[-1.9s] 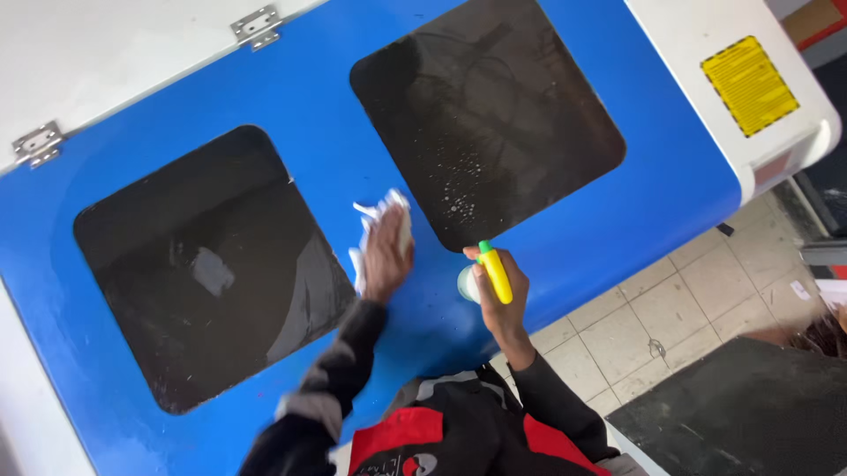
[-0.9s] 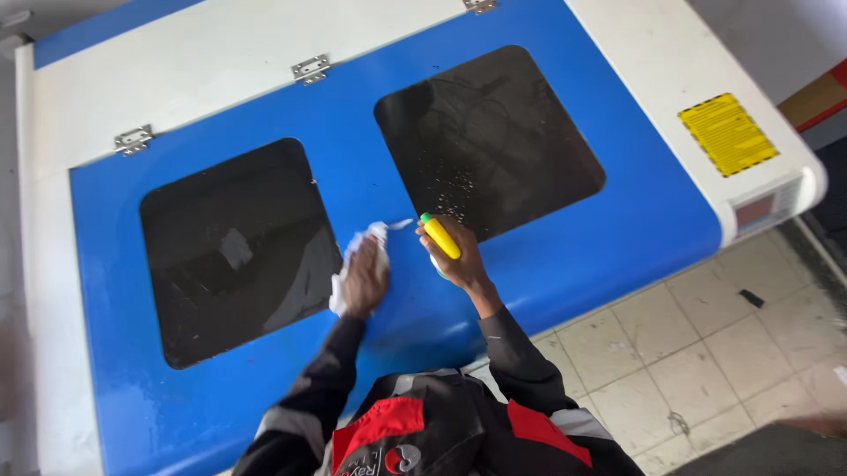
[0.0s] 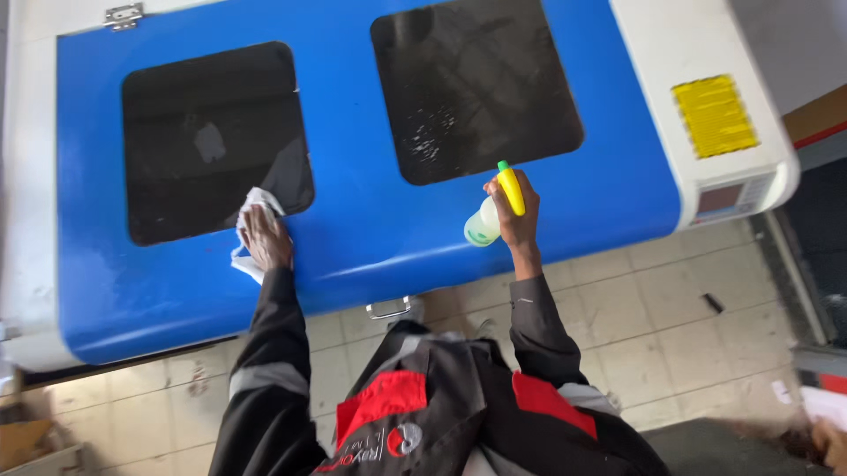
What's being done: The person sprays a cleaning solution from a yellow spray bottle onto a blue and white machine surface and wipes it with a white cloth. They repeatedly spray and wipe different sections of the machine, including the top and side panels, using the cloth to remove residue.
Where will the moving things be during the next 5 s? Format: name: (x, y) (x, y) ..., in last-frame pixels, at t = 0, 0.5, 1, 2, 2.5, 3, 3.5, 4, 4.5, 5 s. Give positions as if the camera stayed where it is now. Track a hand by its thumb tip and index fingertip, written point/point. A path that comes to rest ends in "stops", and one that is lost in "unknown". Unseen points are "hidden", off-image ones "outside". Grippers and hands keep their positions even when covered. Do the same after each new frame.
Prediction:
spray bottle with yellow trigger head: (495, 212) (548, 209) (549, 209) (524, 190) (411, 205) (362, 223) (356, 225) (447, 240) (520, 209) (521, 197)
soiled white cloth with trailing strip: (257, 229) (434, 239) (330, 262) (200, 281) (113, 270) (82, 323) (227, 336) (381, 302) (465, 231) (224, 270)
left hand: (280, 210)/(252, 185) (458, 234)/(464, 205) (333, 232)/(326, 215) (207, 259)/(179, 257) (129, 241)/(86, 235) (38, 317)/(17, 342) (206, 325)/(203, 337) (347, 314)/(350, 321) (482, 212)/(465, 192) (223, 256)/(185, 254)
right hand: (490, 187)/(493, 182) (544, 179)/(547, 174) (546, 184)/(549, 179) (525, 153)/(527, 159) (410, 189)/(413, 191) (358, 223)/(356, 219) (336, 224)/(337, 215) (429, 238)/(432, 234) (498, 204)/(501, 196) (524, 174)/(519, 176)

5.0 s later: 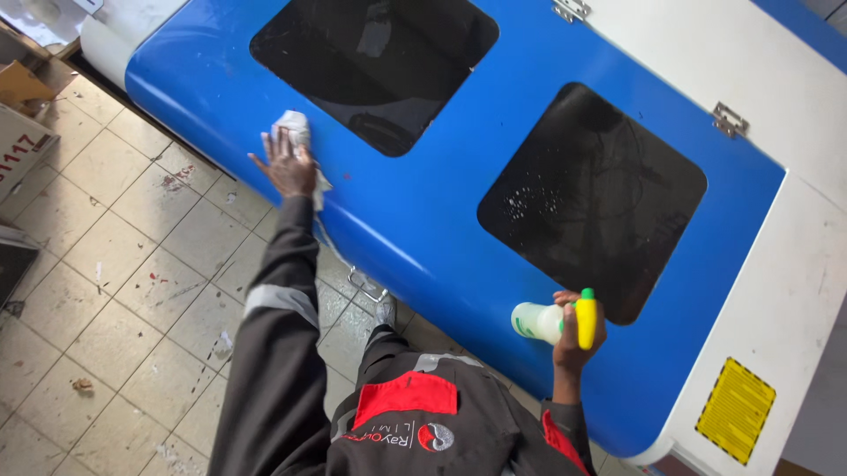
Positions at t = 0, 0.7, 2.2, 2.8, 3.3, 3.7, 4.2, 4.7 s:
spray bottle with yellow trigger head: (555, 321) (489, 280) (673, 383) (639, 347) (632, 326) (637, 318) stops
soiled white cloth with trailing strip: (295, 148) (203, 52) (552, 328) (465, 154) (549, 93) (568, 124) (508, 187) (635, 149)
left hand: (305, 138)/(283, 110) (222, 37)/(189, 20) (575, 340)/(600, 321) (493, 151)/(476, 117) (577, 92)/(583, 65) (602, 135)/(615, 118) (513, 200)/(542, 183) (677, 165)/(692, 138)
right hand: (575, 308)/(569, 305) (497, 279)/(501, 272) (712, 373)/(711, 370) (645, 336)/(645, 334) (641, 323)/(640, 316) (646, 313)/(644, 312) (637, 307)/(636, 303) (630, 298)/(634, 297)

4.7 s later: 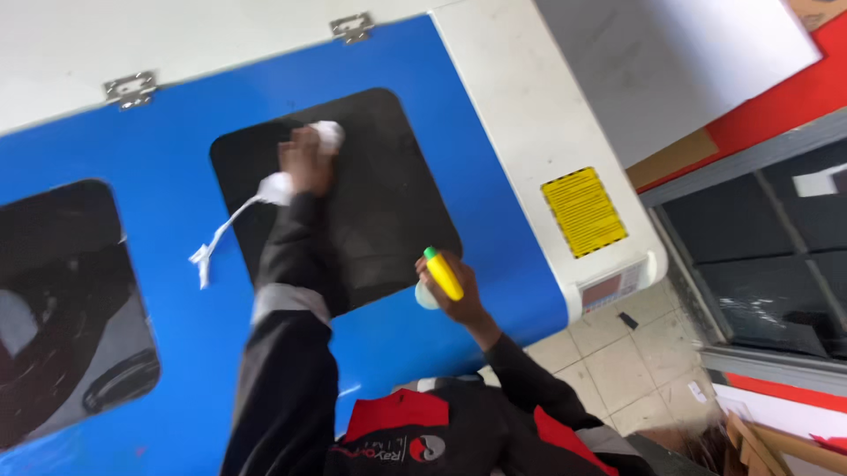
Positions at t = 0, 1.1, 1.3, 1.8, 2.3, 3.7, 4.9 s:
spray bottle with yellow trigger head: (435, 283) (461, 280) (491, 279) (492, 263) (491, 261) (492, 248) (485, 241)
soiled white cloth with trailing strip: (302, 159) (329, 285) (210, 228) (374, 296) (394, 260) (371, 101) (404, 282)
left hand: (343, 134)/(325, 106) (356, 280)/(347, 252) (239, 212)/(201, 191) (392, 296)/(391, 262) (421, 264)/(415, 237) (409, 99)/(390, 58) (441, 295)/(436, 261)
right hand: (420, 280)/(422, 275) (457, 273)/(455, 263) (492, 266)/(493, 262) (493, 248)/(495, 245) (483, 247)/(485, 244) (489, 239)/(489, 236) (484, 227)/(487, 222)

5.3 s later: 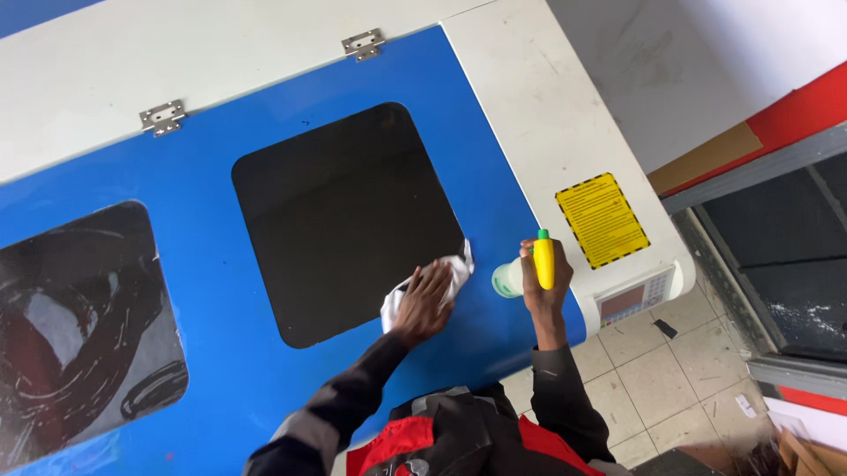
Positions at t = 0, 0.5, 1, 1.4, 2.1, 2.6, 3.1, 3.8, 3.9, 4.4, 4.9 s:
spray bottle with yellow trigger head: (525, 271) (528, 272) (526, 274) (526, 264) (527, 249) stops
soiled white cloth with trailing strip: (423, 291) (413, 139) (457, 281) (409, 130) (237, 208) (333, 329) (379, 347) (410, 343) (415, 357) (405, 376) (357, 372)
left hand: (462, 309)/(461, 271) (461, 122)/(409, 90) (492, 284)/(473, 256) (448, 115)/(412, 86) (256, 187)/(220, 168) (310, 328)/(331, 311) (344, 344)/(369, 327) (361, 371)/(331, 338) (347, 405)/(366, 351) (400, 373)/(384, 358) (366, 366)/(359, 353)
right hand: (525, 252)/(529, 248) (527, 253)/(529, 249) (526, 259)/(527, 255) (527, 250)/(528, 243) (528, 222)/(530, 220) (488, 305)/(492, 303) (407, 330)/(406, 326) (457, 310)/(453, 307) (450, 314)/(447, 312) (409, 371)/(401, 362) (402, 393)/(405, 364)

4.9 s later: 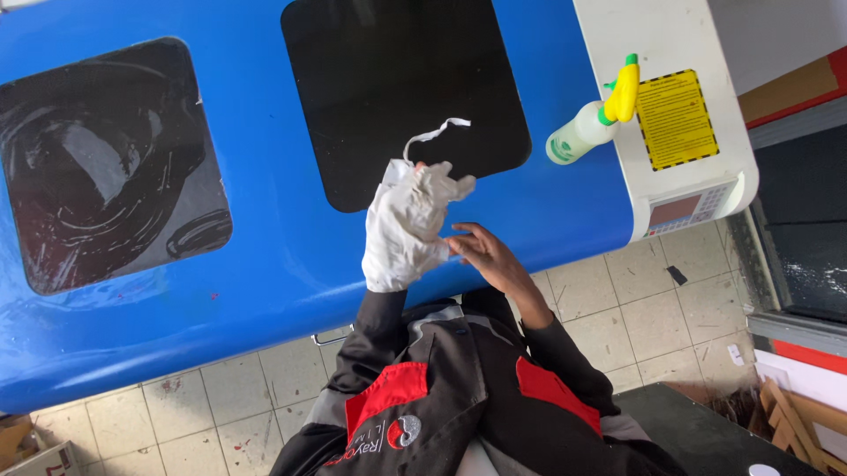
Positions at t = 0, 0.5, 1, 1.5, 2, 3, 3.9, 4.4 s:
soiled white cloth with trailing strip: (408, 225) (462, 220) (497, 234) (550, 350) outside hidden hidden hidden
left hand: (418, 219)/(410, 208) (434, 217)/(448, 211) (450, 214)/(492, 218) (559, 321)/(555, 313) (582, 456)/(579, 454) (376, 338)/(364, 321) (81, 308)/(67, 297) outside
right hand: (453, 248)/(451, 230) (486, 226)/(488, 215) (522, 222)/(523, 205) (568, 353)/(589, 334) outside (348, 357)/(346, 314) (96, 332)/(48, 295) outside

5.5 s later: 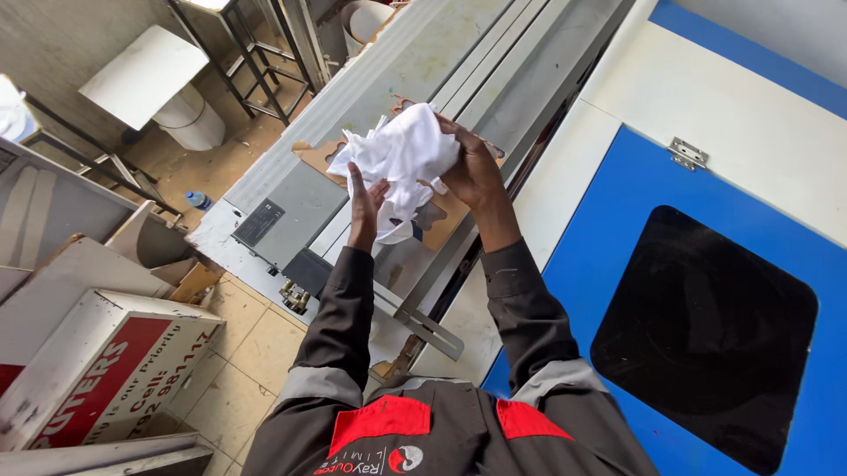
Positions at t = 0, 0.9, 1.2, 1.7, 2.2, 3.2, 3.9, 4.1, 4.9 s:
pile of white rags: (388, 198) (382, 204) (379, 212) (409, 202) (543, 341) hidden hidden hidden hidden
clean white cloth: (410, 145) (550, 213) (617, 252) (682, 350) outside outside (827, 398) (835, 440) outside
left hand: (341, 160)/(379, 174) (303, 174)/(322, 172) (289, 175)/(314, 200) (390, 171)/(380, 160) (730, 462)/(750, 398) outside (843, 399)/(830, 394) outside/(832, 427) outside
right hand: (435, 129)/(425, 113) (609, 193)/(602, 193) (690, 226)/(683, 229) (754, 349)/(750, 342) outside outside outside outside outside

